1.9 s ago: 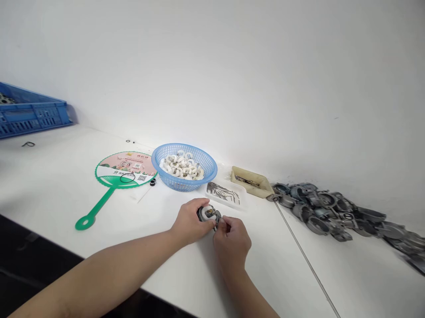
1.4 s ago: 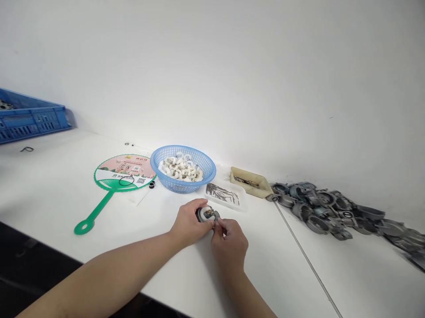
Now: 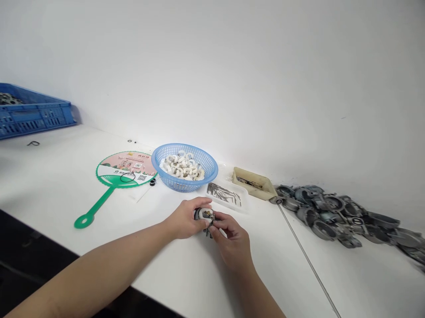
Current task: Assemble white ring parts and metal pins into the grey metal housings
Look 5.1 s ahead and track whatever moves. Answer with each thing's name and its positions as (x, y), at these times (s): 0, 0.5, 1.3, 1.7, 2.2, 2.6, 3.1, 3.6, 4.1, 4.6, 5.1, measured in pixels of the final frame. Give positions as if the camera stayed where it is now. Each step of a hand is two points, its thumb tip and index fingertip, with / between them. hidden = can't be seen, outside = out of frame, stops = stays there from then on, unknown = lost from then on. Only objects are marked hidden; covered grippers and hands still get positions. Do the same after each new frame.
right hand: (212, 225)/(212, 225) (211, 225)/(215, 215) (209, 225)/(214, 215) (211, 225)/(216, 215) (211, 224)/(217, 212) (211, 224)/(216, 214) (211, 221)/(219, 212) (213, 222)/(219, 210) (214, 222)/(220, 210) (214, 222)/(220, 209) (202, 228)/(212, 204)

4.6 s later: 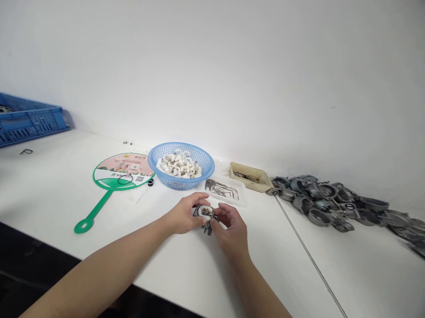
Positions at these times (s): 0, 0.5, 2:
left hand: (206, 221)/(208, 197) (204, 222)/(207, 194) (202, 210)/(199, 200)
right hand: (212, 217)/(218, 204) (201, 224)/(210, 200) unknown

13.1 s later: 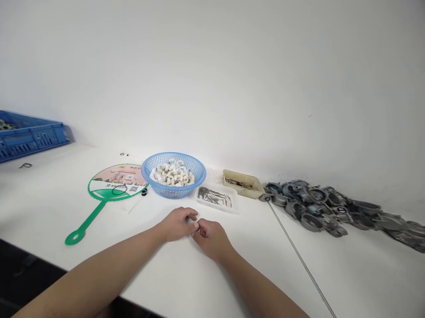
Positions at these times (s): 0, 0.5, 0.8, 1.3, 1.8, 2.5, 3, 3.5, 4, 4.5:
left hand: (196, 224)/(198, 214) (197, 225)/(200, 218) (196, 225)/(199, 225) (193, 220)/(196, 221) (194, 224)/(198, 227) (194, 225)/(197, 227) (194, 225)/(198, 226) (194, 222)/(198, 223) stops
right hand: (197, 231)/(205, 236) (196, 231)/(204, 236) (196, 232)/(199, 236) (195, 236)/(188, 222) (197, 235)/(194, 232) (195, 235)/(194, 233) (196, 234)/(194, 233) (195, 230)/(193, 229) stops

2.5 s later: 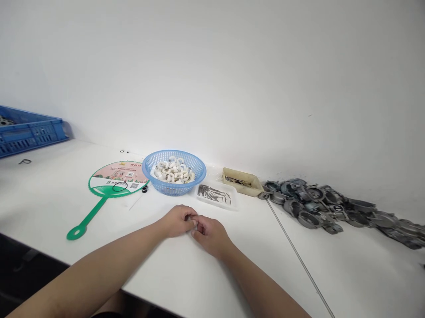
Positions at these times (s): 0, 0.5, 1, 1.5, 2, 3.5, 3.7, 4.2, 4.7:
right hand: (196, 231)/(194, 230) (196, 231)/(195, 230) (195, 227)/(193, 226) (194, 226)/(191, 224) stops

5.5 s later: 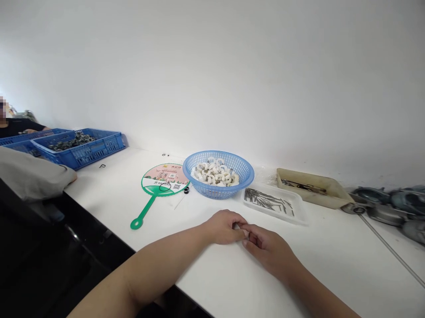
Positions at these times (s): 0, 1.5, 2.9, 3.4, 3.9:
right hand: (245, 240)/(241, 237) (246, 239)/(241, 237) (248, 245)/(240, 232) (248, 246)/(242, 233) (252, 247)/(242, 238)

